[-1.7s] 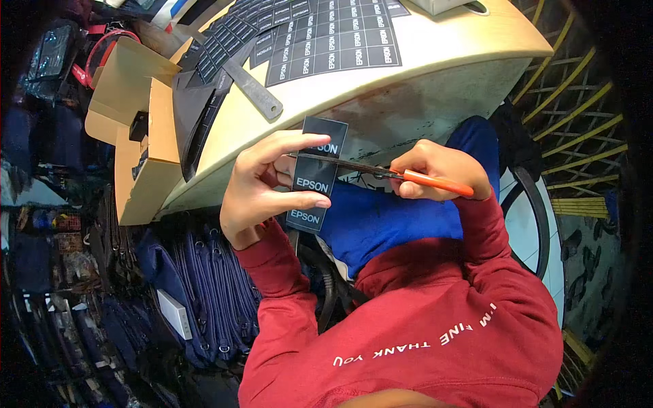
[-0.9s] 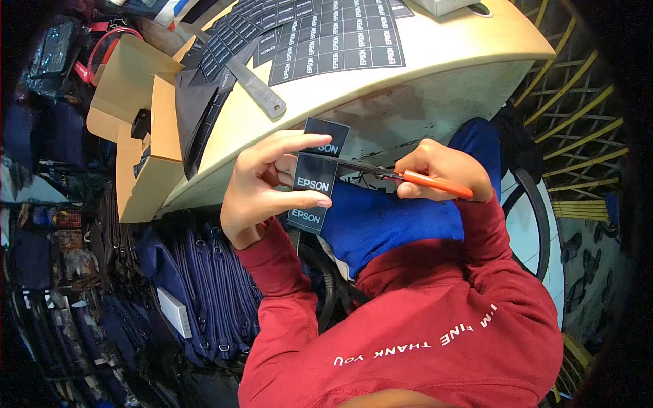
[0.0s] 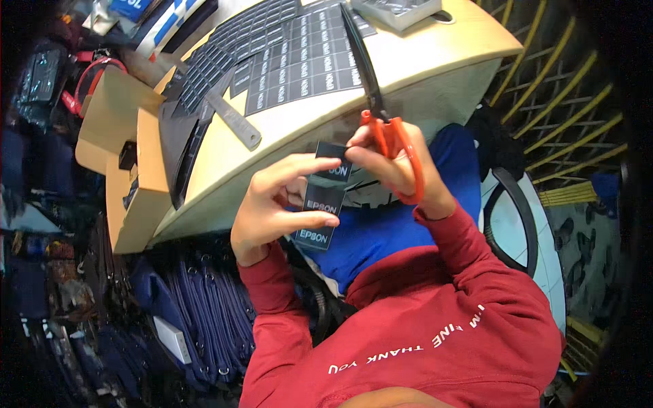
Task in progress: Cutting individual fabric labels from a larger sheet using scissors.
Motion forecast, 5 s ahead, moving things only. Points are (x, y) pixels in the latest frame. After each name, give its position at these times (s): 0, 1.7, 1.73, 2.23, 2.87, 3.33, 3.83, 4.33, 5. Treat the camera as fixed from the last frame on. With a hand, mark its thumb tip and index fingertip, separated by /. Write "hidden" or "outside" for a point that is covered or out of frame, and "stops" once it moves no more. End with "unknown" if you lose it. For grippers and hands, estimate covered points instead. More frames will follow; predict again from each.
orange-handled scissors: (379, 112) (405, 162) (408, 165) (403, 188) (398, 189) (399, 190) (400, 191) (399, 194) (445, 174)
short black EPSON label strip: (320, 212) (291, 154) (292, 155) (322, 176) (327, 178) (327, 180) (328, 180) (326, 181) (320, 139)
left hand: (333, 224)/(336, 163) (309, 175)/(289, 133) (308, 176)/(289, 134) (331, 208)/(324, 150) (333, 218)/(333, 159) (336, 220)/(334, 159) (334, 222)/(333, 163) (333, 223)/(331, 164) (335, 163)/(320, 120)
right hand: (350, 157)/(357, 149) (399, 188)/(398, 171) (400, 190)/(399, 170) (411, 211)/(410, 201) (404, 208)/(413, 203) (401, 211)/(418, 200) (401, 211)/(424, 199) (396, 213)/(425, 202) (445, 187)/(460, 196)

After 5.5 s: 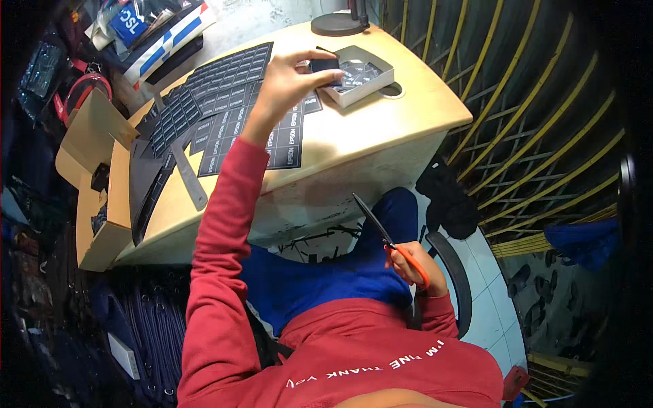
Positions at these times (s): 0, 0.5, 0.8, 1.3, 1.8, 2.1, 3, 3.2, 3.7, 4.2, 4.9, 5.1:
orange-handled scissors: (393, 246) (396, 247) (384, 246) (374, 243) (378, 224) (374, 210) (371, 175) (373, 162) (383, 171) (365, 247) (346, 232) (345, 231)
large black EPSON label sheet: (250, 135) (250, 135) (250, 135) (257, 126) (268, 144) (268, 147) (274, 152) (270, 154) (269, 158) (269, 161) (279, 166) (277, 166)
left hand: (338, 78)/(334, 62) (319, 60)/(317, 44) (324, 61)/(325, 46) (301, 154)/(277, 116) (289, 206)/(295, 154) (301, 212)/(288, 159) (233, 210)/(244, 200) (221, 208)/(233, 197) (308, 212)/(312, 209) (310, 183)/(318, 186) (325, 194)/(324, 192) (324, 194)/(324, 193)
right hand: (390, 253)/(393, 268) (393, 253)/(394, 269) (381, 255)/(385, 268) (371, 258)/(376, 255) (372, 241)/(375, 241) (364, 223)/(366, 229) (356, 188)/(357, 196) (342, 175)/(352, 179) (362, 186)/(364, 190) (356, 268)/(360, 259) (341, 251)/(336, 250) (342, 251)/(336, 251)

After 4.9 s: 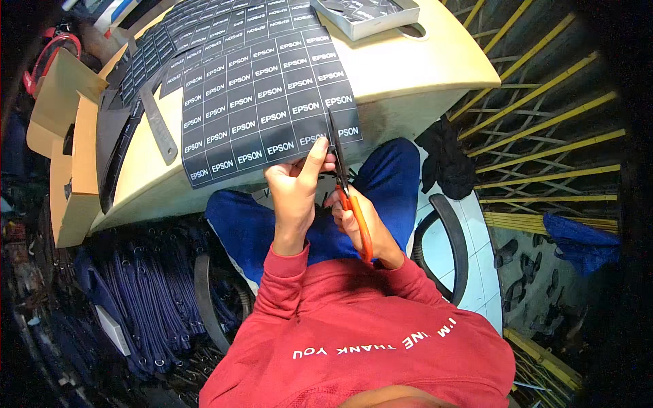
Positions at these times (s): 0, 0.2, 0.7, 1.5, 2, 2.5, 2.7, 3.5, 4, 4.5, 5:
left hand: (323, 143)/(322, 139) (322, 143)/(321, 141) (327, 143)/(324, 138) (327, 145)/(328, 144) (327, 147)/(328, 143) (327, 147)/(326, 144) (327, 148)/(326, 143) (313, 139)/(311, 135) (325, 150)/(320, 144) (326, 155)/(325, 155) (325, 154)/(324, 159)
right hand: (339, 213)/(331, 208) (340, 214)/(331, 208) (342, 213)/(333, 209) (339, 208)/(334, 211) (341, 204)/(334, 215) (337, 204)/(338, 217) (335, 205)/(339, 218) (333, 205)/(340, 220) (342, 205)/(330, 207) (342, 197)/(332, 206) (339, 192)/(337, 212)

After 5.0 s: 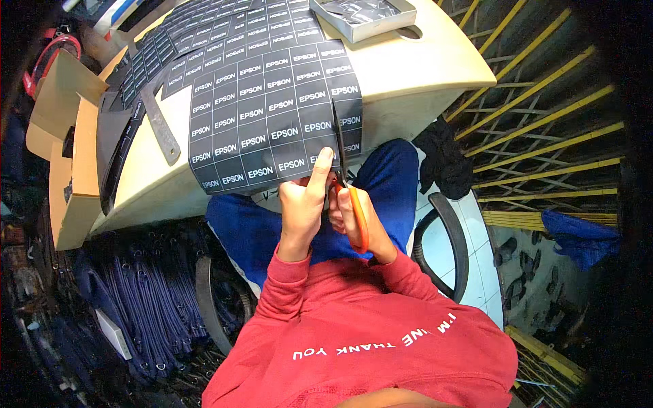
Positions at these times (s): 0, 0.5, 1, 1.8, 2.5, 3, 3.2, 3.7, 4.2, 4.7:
orange-handled scissors: (342, 175) (341, 177) (340, 176) (348, 166) (346, 166) (347, 165) (347, 164) (350, 163) (349, 158) (350, 157)
large black EPSON label sheet: (272, 117) (272, 118) (271, 118) (279, 123) (279, 123) (278, 123) (276, 123) (282, 128) stops
left hand: (326, 153)/(325, 158) (326, 156)/(324, 152) (315, 149)/(314, 149) (325, 163)/(326, 162) (326, 165)/(325, 163) (326, 167)/(324, 166) (325, 165)/(325, 165) (327, 176)/(327, 168) (328, 186)/(326, 175) (330, 188)/(325, 175)
right hand: (340, 191)/(338, 211) (341, 191)/(337, 213) (337, 191)/(336, 211) (339, 176)/(333, 191) (339, 174)/(331, 195) (338, 173)/(330, 194) (338, 173)/(330, 192) (345, 172)/(338, 188) (343, 166)/(340, 186) (343, 166)/(340, 190)

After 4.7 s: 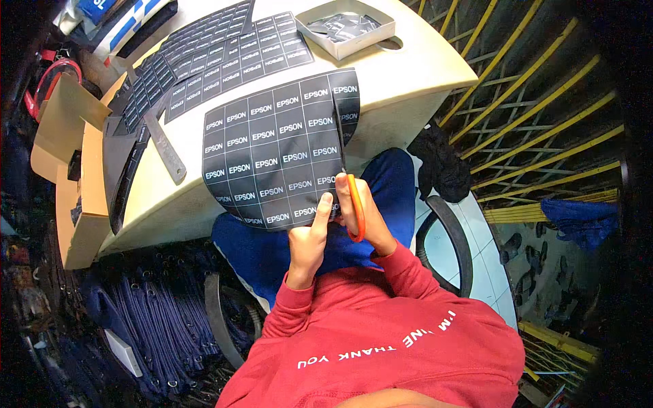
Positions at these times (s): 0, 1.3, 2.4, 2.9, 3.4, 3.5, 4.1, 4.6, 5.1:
orange-handled scissors: (345, 168) (351, 156) (356, 157) (352, 157) (353, 156) (353, 156) (368, 159) (370, 169) (344, 139)
large black EPSON label sheet: (281, 149) (285, 156) (289, 146) (293, 149) (291, 148) (290, 147) (264, 119) (241, 55) (231, 58)
long black EPSON label strip: hidden hidden hidden hidden hidden hidden (332, 87) (214, 11) (166, 81)
left hand: (328, 199)/(323, 187) (332, 206)/(327, 199) (333, 269)/(334, 250) (325, 118)/(356, 87) (317, 112)/(345, 93) (314, 112)/(342, 93) (267, 75)/(288, 53) (199, 27)/(184, 14) (153, 82)/(151, 61)
right hand: (339, 177)/(338, 200) (344, 163)/(345, 184) (346, 162)/(356, 185) (341, 163)/(352, 182) (344, 164)/(356, 183) (343, 163)/(356, 184) (363, 169)/(370, 194) (367, 176)/(367, 203) (317, 166)/(329, 166)

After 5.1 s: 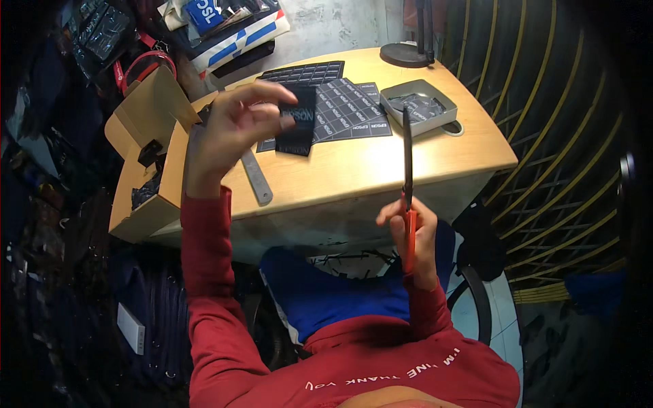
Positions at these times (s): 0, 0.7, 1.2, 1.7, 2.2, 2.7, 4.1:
orange-handled scissors: (409, 200) (375, 219) (366, 238) (371, 269) (365, 285) stops
long black EPSON label strip: (296, 120) (313, 224) (288, 222) (286, 238) (299, 267) (306, 270) (305, 270)
left hand: (286, 117)/(288, 100) (309, 231)/(309, 193) (295, 231)/(285, 197) (293, 252)/(289, 211) (302, 278)/(311, 236) (308, 281)/(320, 241) (309, 285)/(319, 244)
right hand: (387, 217)/(393, 219) (353, 237)/(359, 236) (350, 260)/(364, 251) (368, 293)/(373, 281) (369, 307)/(373, 301) (362, 304)/(374, 303) (359, 302)/(377, 300)

